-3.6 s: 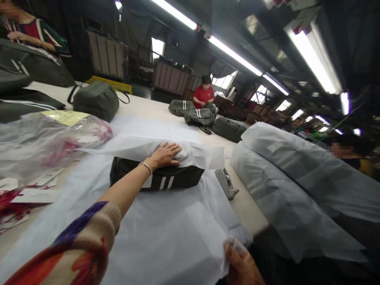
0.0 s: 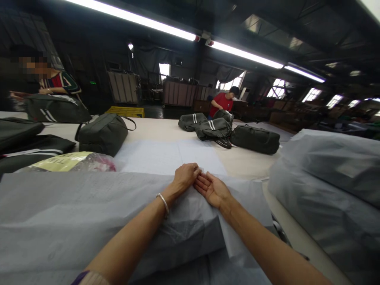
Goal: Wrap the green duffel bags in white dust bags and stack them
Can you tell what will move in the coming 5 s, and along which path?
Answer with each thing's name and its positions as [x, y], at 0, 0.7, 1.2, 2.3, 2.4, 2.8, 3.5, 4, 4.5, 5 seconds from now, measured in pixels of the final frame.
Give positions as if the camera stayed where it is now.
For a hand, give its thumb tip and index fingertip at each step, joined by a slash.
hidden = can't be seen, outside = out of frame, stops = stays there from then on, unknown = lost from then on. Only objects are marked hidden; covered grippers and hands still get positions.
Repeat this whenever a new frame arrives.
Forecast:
white translucent dust bag: [142, 218] [142, 215] [150, 208] [176, 204] [179, 204] [183, 204] [184, 203] [183, 205] [169, 210] [175, 205]
right hand: [206, 173]/[200, 173] [280, 255]/[278, 228] [237, 228]/[238, 218] [258, 182]/[256, 189] [263, 192]/[258, 200] [264, 197]/[258, 202] [272, 232]/[258, 217] [265, 217]/[260, 213] [271, 193]/[262, 199] [263, 189]/[267, 201]

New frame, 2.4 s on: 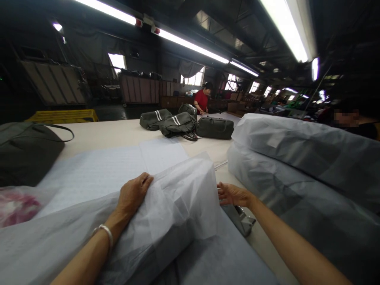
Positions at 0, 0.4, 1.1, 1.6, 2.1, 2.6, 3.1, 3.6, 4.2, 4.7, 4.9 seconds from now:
white translucent dust bag: [128, 226] [132, 224] [132, 224] [129, 227] [112, 241] [120, 231] [113, 243] [108, 244] [109, 253] [117, 252] [121, 244]
left hand: [150, 178]/[148, 183] [150, 178]/[148, 183] [151, 178]/[148, 184] [151, 178]/[148, 184] [151, 176]/[149, 182] [153, 176]/[151, 182] [154, 178]/[152, 184] [154, 179]/[154, 183] [156, 188]/[156, 194] [157, 192]/[159, 191] [156, 191]/[159, 190]
right hand: [217, 180]/[214, 188] [218, 184]/[214, 190] [225, 215]/[215, 205] [219, 204]/[216, 200] [223, 179]/[218, 185] [216, 177]/[221, 186] [217, 167]/[217, 168] [150, 193]/[145, 187] [151, 202]/[146, 193] [162, 215]/[160, 206] [162, 215]/[160, 206]

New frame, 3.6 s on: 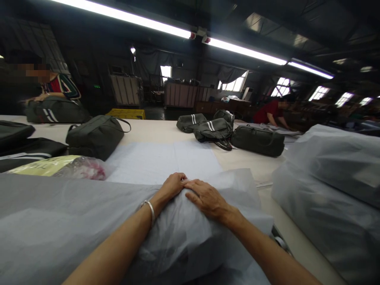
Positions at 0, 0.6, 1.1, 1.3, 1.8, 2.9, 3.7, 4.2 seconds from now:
white translucent dust bag: [145, 230] [146, 239] [152, 241] [157, 236] [158, 241] [168, 258] [165, 255] [160, 237]
left hand: [188, 181]/[187, 184] [190, 191]/[188, 197] [191, 196]/[192, 195] [193, 195]/[195, 195] [202, 238]/[198, 213] [204, 232]/[196, 211] [200, 232]/[197, 216] [203, 246]/[202, 219]
right hand: [186, 195]/[181, 187] [186, 205]/[182, 194] [196, 223]/[193, 212] [196, 223]/[193, 213] [206, 218]/[210, 224] [301, 262]/[294, 251] outside unknown

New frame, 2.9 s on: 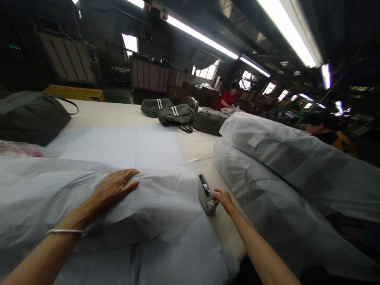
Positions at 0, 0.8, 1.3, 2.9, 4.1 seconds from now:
green duffel bag with white stripes: [107, 210] hidden hidden hidden [124, 197]
white translucent dust bag: [107, 202] [103, 199] [99, 190] [100, 185] [45, 219]
left hand: [138, 183]/[138, 174] [136, 184]/[138, 177] [138, 192]/[141, 177] [131, 191]/[139, 182] outside
right hand: [212, 194]/[212, 191] [218, 208]/[221, 212] unknown

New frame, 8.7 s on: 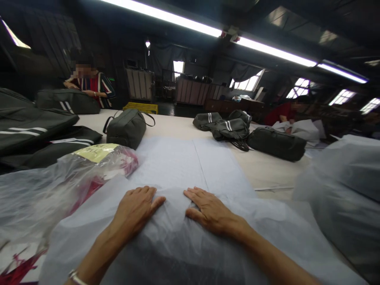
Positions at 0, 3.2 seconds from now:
green duffel bag with white stripes: [175, 241] [201, 240]
white translucent dust bag: [175, 234] [194, 233]
right hand: [185, 214]/[184, 194] [281, 191]/[289, 204]

